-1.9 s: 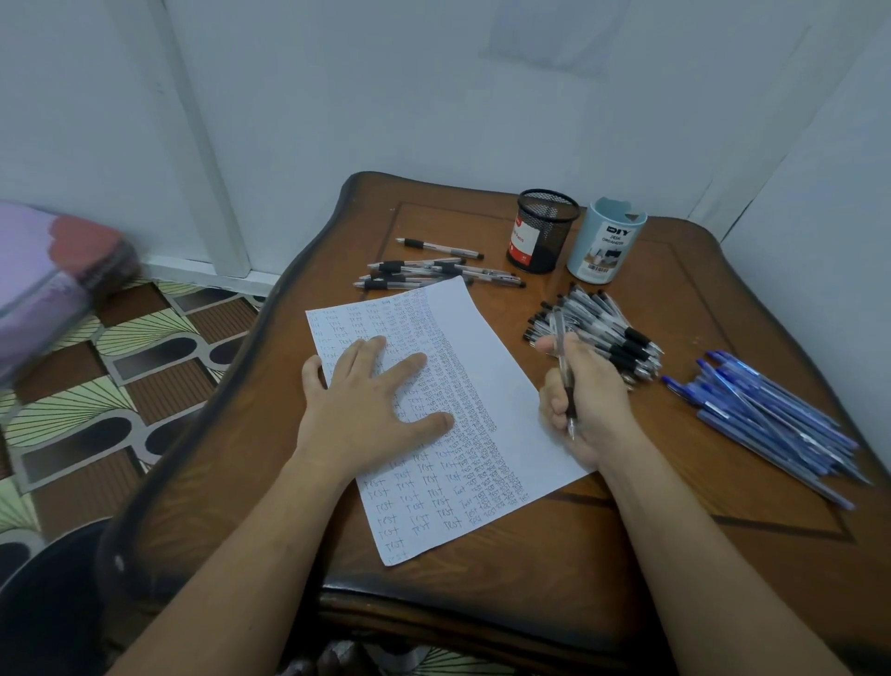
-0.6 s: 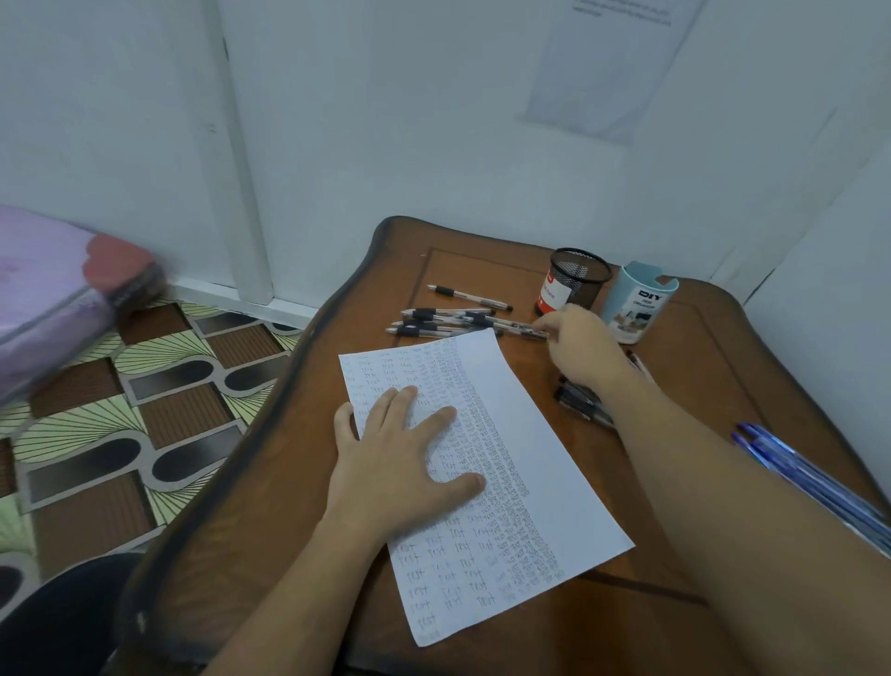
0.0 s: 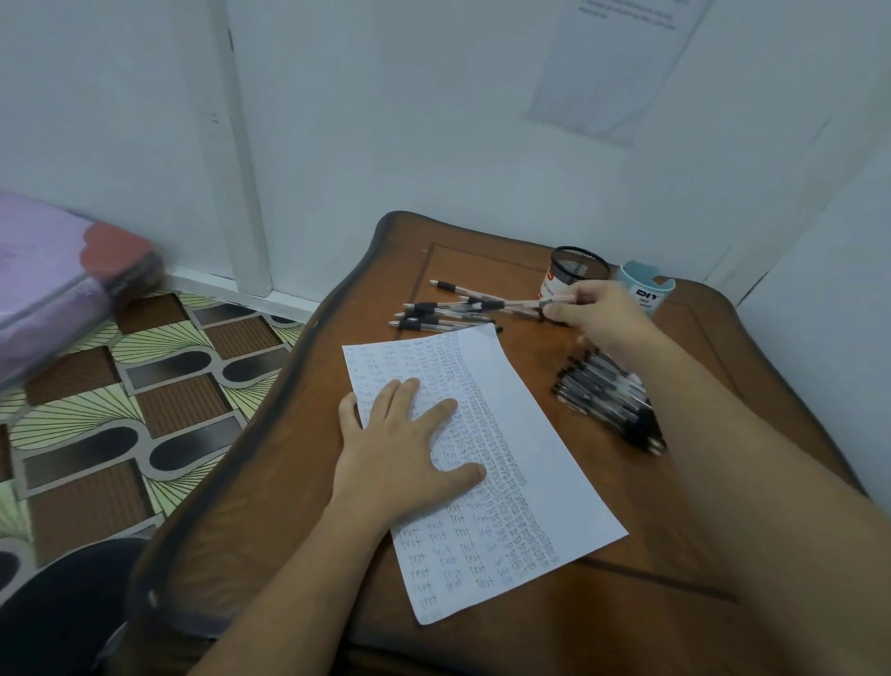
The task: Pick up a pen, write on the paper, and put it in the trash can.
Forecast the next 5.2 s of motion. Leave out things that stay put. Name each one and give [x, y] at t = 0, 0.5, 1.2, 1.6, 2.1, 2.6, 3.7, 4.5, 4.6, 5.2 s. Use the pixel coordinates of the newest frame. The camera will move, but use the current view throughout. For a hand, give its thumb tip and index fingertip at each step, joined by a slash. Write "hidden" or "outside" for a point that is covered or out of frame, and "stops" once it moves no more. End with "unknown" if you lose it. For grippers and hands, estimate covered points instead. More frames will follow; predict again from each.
clear pen with black grip: [518, 304] [617, 379] [610, 429] [600, 454] [590, 452] [591, 450] [598, 452] [610, 438] [622, 435] [658, 359]
right hand: [543, 309]/[546, 309] [630, 338]/[631, 315] [632, 392]/[563, 416] [516, 452]/[549, 464] [529, 463]/[566, 481] [530, 464]/[569, 475] [537, 464]/[576, 475] [612, 392]/[578, 402] [620, 388]/[593, 404] [640, 352]/[649, 360]

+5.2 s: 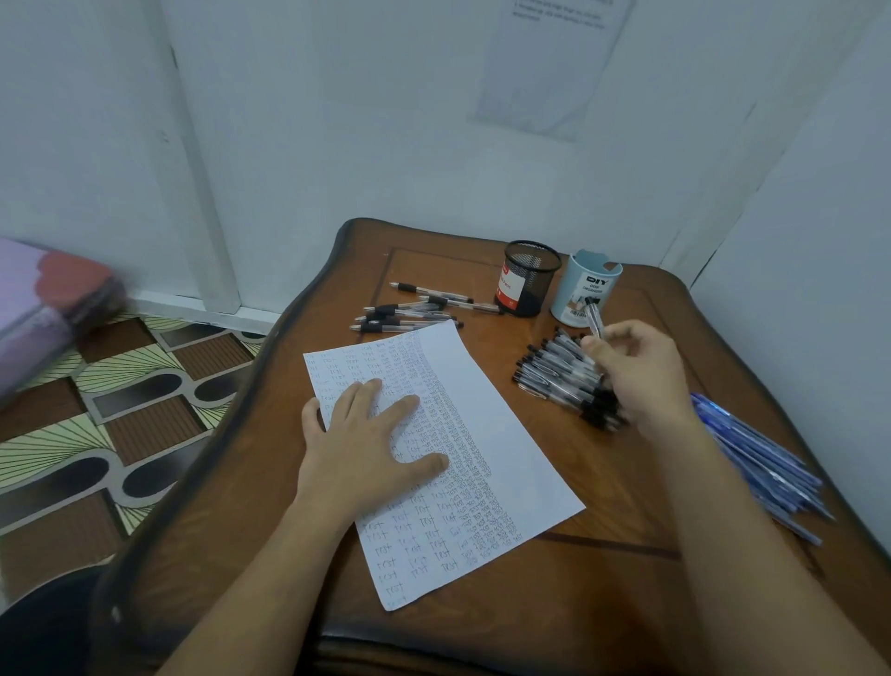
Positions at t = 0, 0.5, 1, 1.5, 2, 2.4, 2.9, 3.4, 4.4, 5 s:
clear pen with black grip: [600, 339] [606, 359] hidden hidden hidden hidden hidden hidden hidden hidden
clear pen with black grip: hidden hidden [394, 324] [398, 324] [453, 294] [535, 375] [547, 423] [556, 445] stops
right hand: [583, 333]/[593, 341] [596, 345]/[589, 356] [512, 318]/[504, 311] [467, 327]/[453, 326] [502, 277]/[494, 276] [542, 318]/[536, 288] [526, 367]/[501, 354] [491, 420]/[502, 438] [489, 458]/[527, 469] [495, 457]/[536, 466]

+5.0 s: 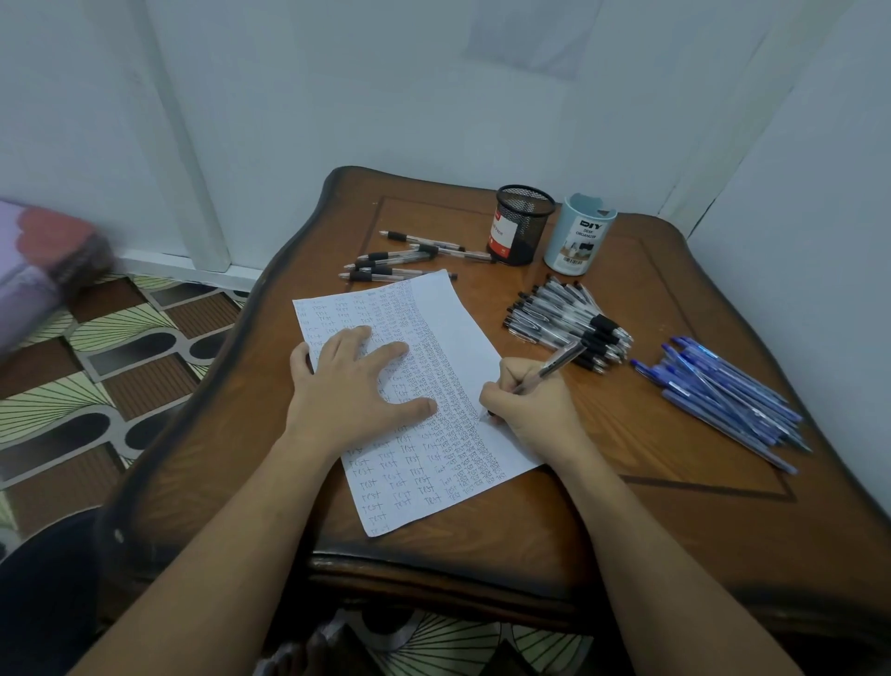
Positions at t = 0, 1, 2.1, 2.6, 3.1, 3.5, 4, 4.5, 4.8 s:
clear pen with black grip: [536, 376] [559, 358] [580, 297] hidden hidden hidden hidden hidden hidden
clear pen with black grip: [409, 272] [409, 272] [409, 272] [409, 272] [413, 271] [501, 249] [536, 349] [541, 376] [546, 387]
right hand: [483, 396]/[523, 402] [563, 321]/[526, 341] [580, 299]/[568, 296] [529, 279]/[517, 274] [453, 278]/[449, 275] [544, 202]/[540, 199] [519, 291]/[517, 279] [519, 348]/[502, 370] [478, 395]/[505, 401]

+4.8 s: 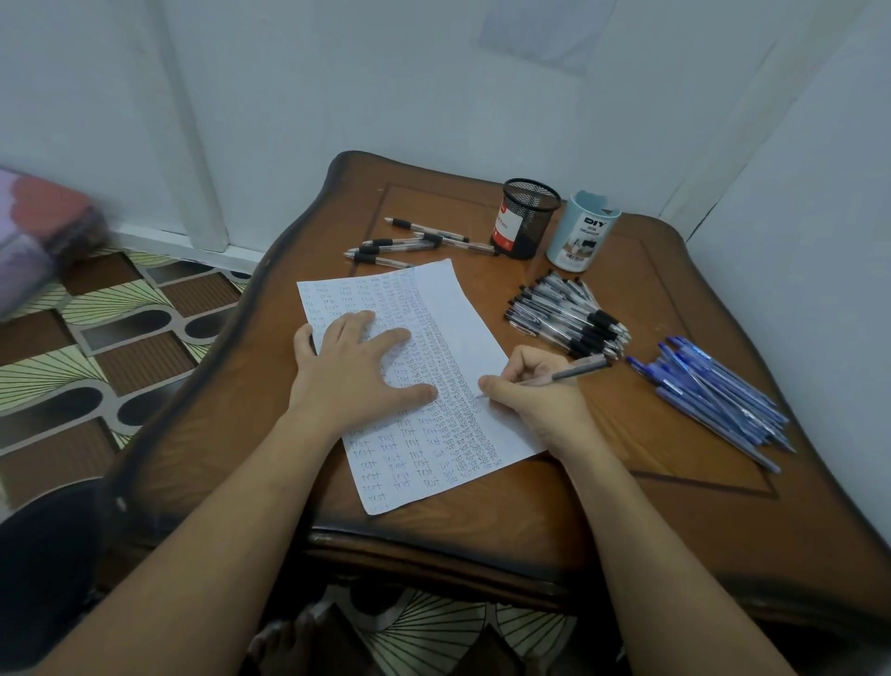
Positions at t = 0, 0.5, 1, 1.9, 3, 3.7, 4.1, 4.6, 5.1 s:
clear pen with black grip: [546, 378] [539, 381] [542, 379] [544, 378] [558, 334] [584, 295] hidden hidden hidden
clear pen with black grip: [386, 261] [386, 261] [386, 261] [386, 261] [386, 261] [386, 261] [386, 261] [394, 258] [503, 221]
right hand: [478, 383]/[505, 390] [485, 392]/[515, 403] [490, 389]/[516, 400] [493, 391]/[524, 401] [542, 310]/[533, 332] [569, 297]/[568, 276] [473, 265]/[461, 263] [422, 267]/[419, 261] [520, 184]/[514, 177]

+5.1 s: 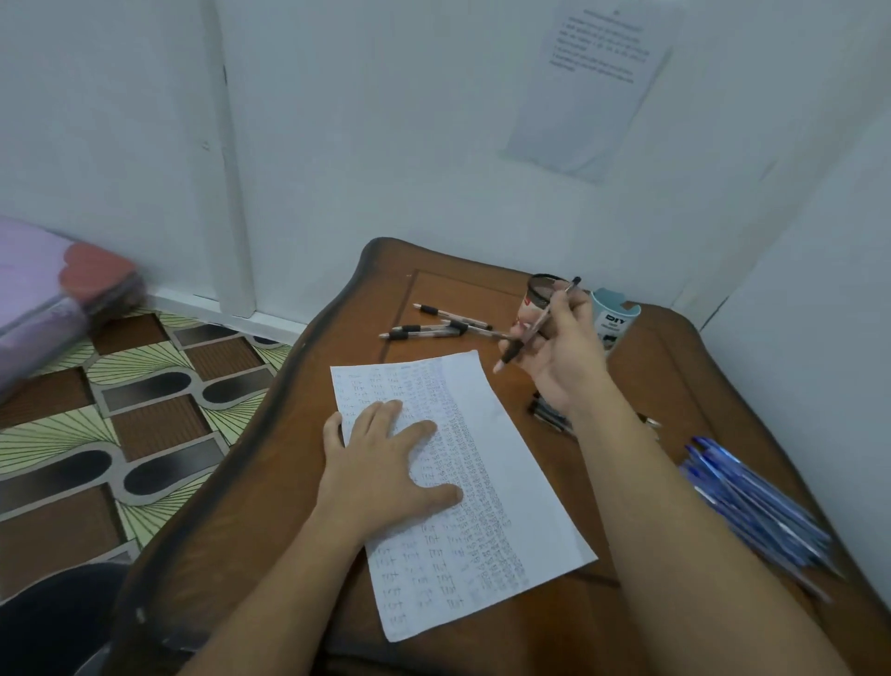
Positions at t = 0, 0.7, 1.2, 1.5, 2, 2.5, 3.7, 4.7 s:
clear pen with black grip: [536, 326] [596, 465] [585, 496] [580, 499] [580, 496] [581, 498] [600, 478] [620, 388]
right hand: [552, 293]/[547, 287] [625, 418]/[549, 447] [514, 494]/[547, 515] [519, 501]/[555, 523] [523, 496]/[557, 520] [524, 501]/[563, 520] [608, 433]/[571, 453] [606, 379]/[603, 389]

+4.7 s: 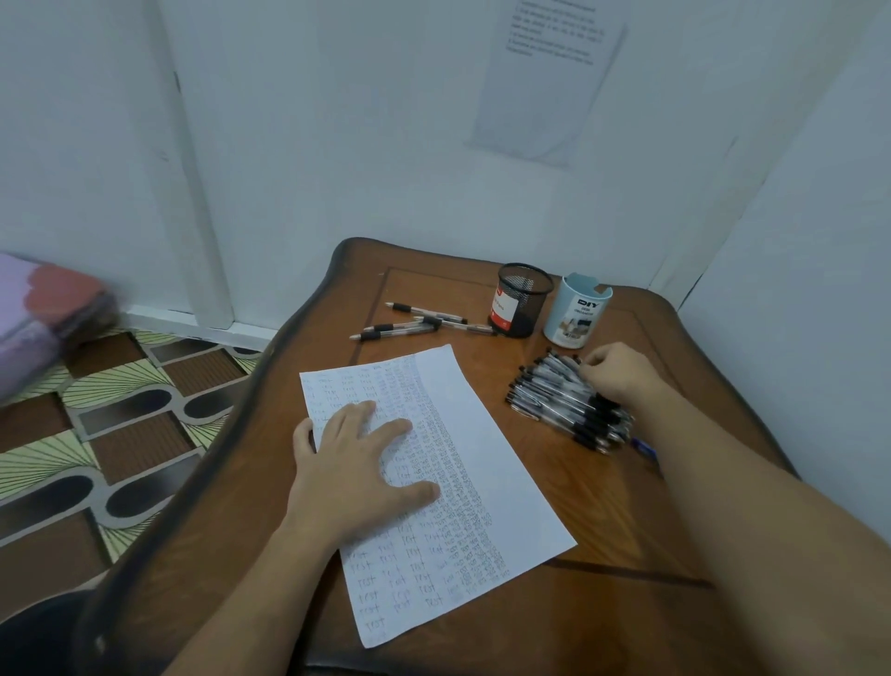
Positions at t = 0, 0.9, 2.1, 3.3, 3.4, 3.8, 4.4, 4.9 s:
clear pen with black grip: [394, 333] [394, 333] [452, 333] [539, 437] [535, 421] [536, 458] stops
left hand: [441, 474]/[409, 413] [438, 472]/[407, 408] [418, 450]/[390, 394] [438, 485]/[403, 408] stops
right hand: [578, 363]/[577, 373] [446, 330]/[425, 320] [487, 316]/[479, 311] [551, 387]/[498, 387] [566, 386]/[493, 405] [469, 458]/[484, 461] [488, 471]/[522, 482] [493, 464]/[527, 478]

